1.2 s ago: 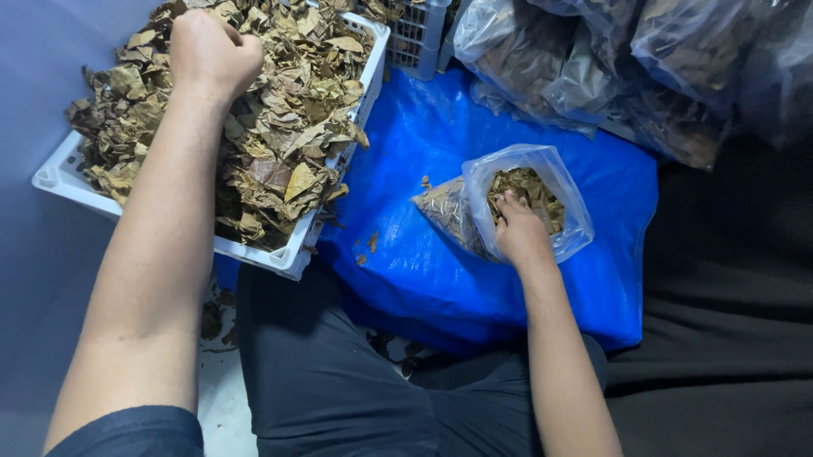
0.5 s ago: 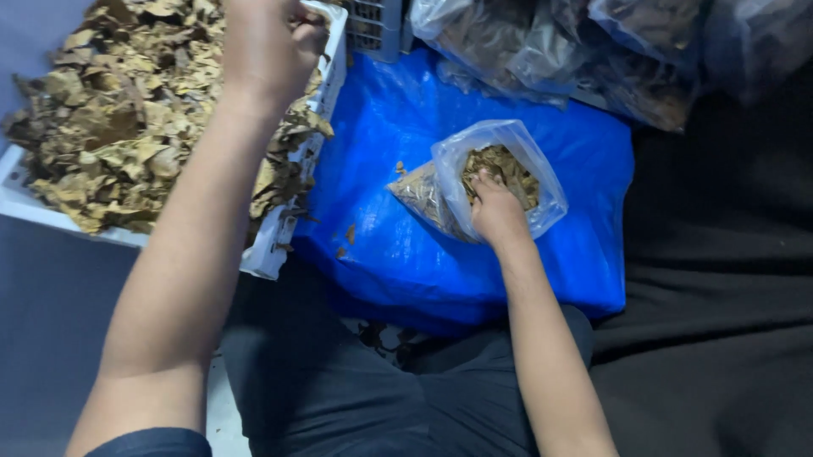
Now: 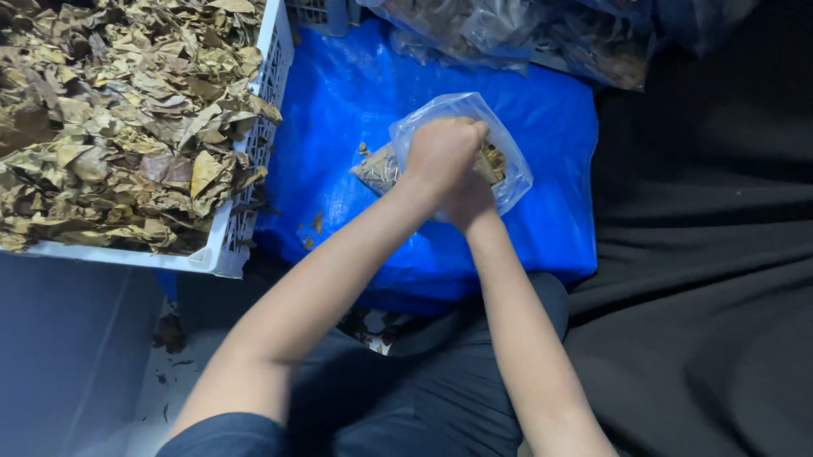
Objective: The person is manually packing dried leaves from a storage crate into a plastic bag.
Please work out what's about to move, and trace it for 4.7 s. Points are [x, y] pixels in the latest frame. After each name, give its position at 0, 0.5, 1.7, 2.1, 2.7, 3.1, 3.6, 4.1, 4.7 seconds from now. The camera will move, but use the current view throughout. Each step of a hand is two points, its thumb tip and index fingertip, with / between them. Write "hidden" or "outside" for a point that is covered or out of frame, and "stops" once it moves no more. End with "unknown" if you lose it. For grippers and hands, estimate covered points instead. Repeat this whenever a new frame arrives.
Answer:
clear plastic bag of dried leaves: [447, 161] [449, 158] [453, 174] [456, 171] [454, 169] [453, 168] [452, 168] [453, 163] [468, 163]
handful of dried leaves: hidden hidden hidden hidden [109, 14] [104, 14] [152, 19] [206, 24] [478, 133]
left hand: [464, 147]/[474, 136] [469, 123]/[471, 135] [431, 138]/[421, 139] unknown
right hand: [446, 191]/[443, 175] [457, 204]/[460, 199] [443, 187]/[454, 147] [451, 190]/[465, 150] [448, 188]/[461, 151] [448, 185]/[461, 150] [448, 186]/[462, 151] [448, 183]/[461, 149] [450, 180]/[459, 161]

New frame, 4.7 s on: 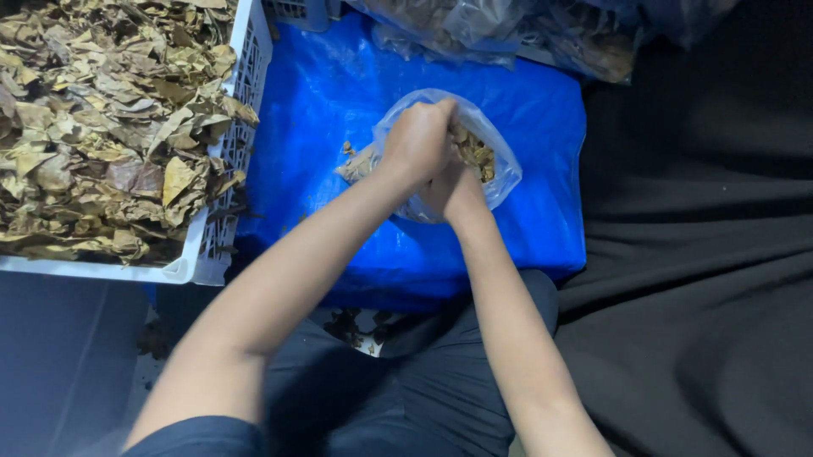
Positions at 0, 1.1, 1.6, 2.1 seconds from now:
clear plastic bag of dried leaves: [441, 157] [426, 169] [433, 173] [435, 172]
handful of dried leaves: [447, 127] [441, 147] hidden hidden
left hand: [451, 144]/[449, 128] [435, 145]/[431, 147] [447, 152]/[420, 163] outside
right hand: [423, 176]/[432, 156] [438, 180]/[435, 162] [430, 194]/[431, 175] [438, 194]/[442, 167]

